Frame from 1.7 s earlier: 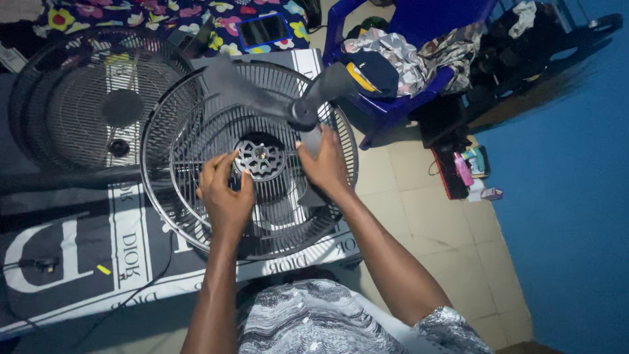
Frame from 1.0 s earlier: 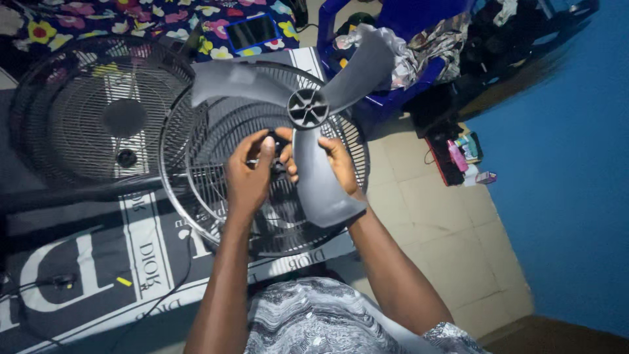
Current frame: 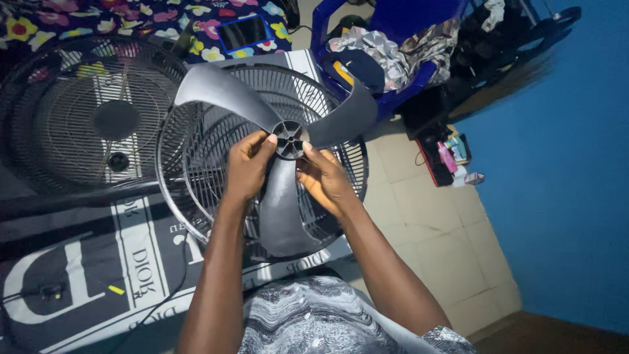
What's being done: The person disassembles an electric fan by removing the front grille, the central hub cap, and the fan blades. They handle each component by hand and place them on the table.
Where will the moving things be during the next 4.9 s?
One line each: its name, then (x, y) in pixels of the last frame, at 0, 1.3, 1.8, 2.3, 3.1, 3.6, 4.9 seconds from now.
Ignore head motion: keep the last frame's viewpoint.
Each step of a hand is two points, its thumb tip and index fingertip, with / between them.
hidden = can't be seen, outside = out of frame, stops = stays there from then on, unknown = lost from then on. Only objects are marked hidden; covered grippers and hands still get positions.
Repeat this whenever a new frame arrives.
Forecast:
grey three-blade fan propeller: (289, 140) (283, 140) (284, 141) (290, 143) (274, 131) (287, 139) (282, 128)
left hand: (274, 140)/(278, 148) (278, 157)/(262, 135) (278, 157)/(262, 138) (292, 163)/(272, 119) (291, 150)/(260, 138) (293, 164)/(272, 120) (295, 147)/(264, 128)
right hand: (309, 146)/(300, 148) (300, 149)/(288, 150) (301, 148)/(291, 149) (310, 132)/(294, 142) (296, 135)/(292, 145) (307, 136)/(299, 145) (298, 158)/(289, 151)

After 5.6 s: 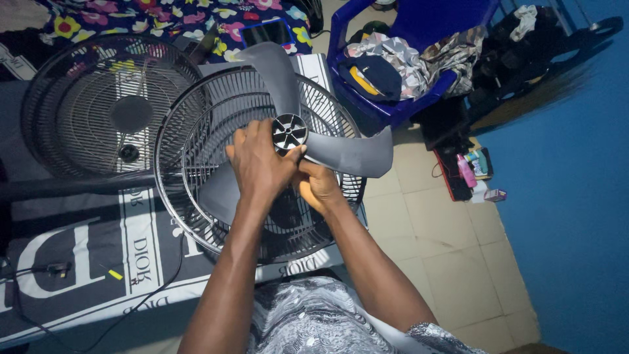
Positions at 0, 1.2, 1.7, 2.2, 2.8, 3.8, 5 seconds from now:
grey three-blade fan propeller: (289, 132) (292, 130) (301, 119) (291, 104) (282, 99) (286, 136) (286, 139)
left hand: (302, 151)/(272, 124) (291, 160)/(276, 114) (273, 144)/(283, 118) (243, 116)/(274, 105) (226, 102)/(270, 92) (254, 137)/(268, 147) (248, 141)/(260, 145)
right hand: (296, 164)/(291, 150) (312, 126)/(298, 138) (312, 108)/(300, 115) (297, 94)/(293, 88) (281, 89)/(285, 67) (273, 147)/(283, 117) (283, 157)/(284, 117)

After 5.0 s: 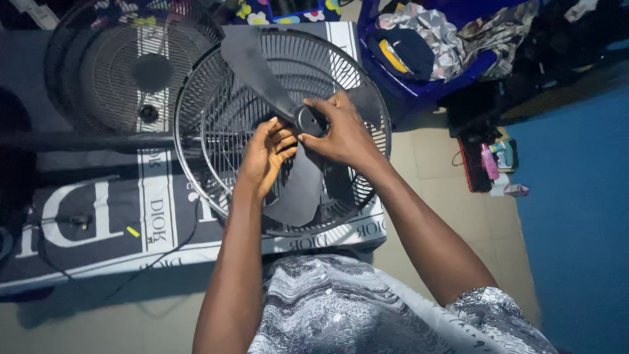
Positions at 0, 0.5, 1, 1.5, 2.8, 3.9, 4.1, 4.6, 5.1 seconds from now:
grey three-blade fan propeller: (308, 121) (313, 108) (316, 105) (317, 104) (314, 103) (316, 109) stops
left hand: (269, 122)/(281, 126) (268, 106)/(283, 111) (265, 104)/(293, 106) (230, 102)/(260, 99) (262, 91)/(289, 99) (271, 94)/(296, 104) (271, 94)/(296, 105) (275, 94)/(296, 107) (284, 92)/(289, 108)
right hand: (304, 140)/(307, 99) (306, 126)/(313, 88) (311, 122)/(316, 85) (310, 121)/(316, 86) (308, 121)/(318, 86) (309, 125)/(321, 89) stops

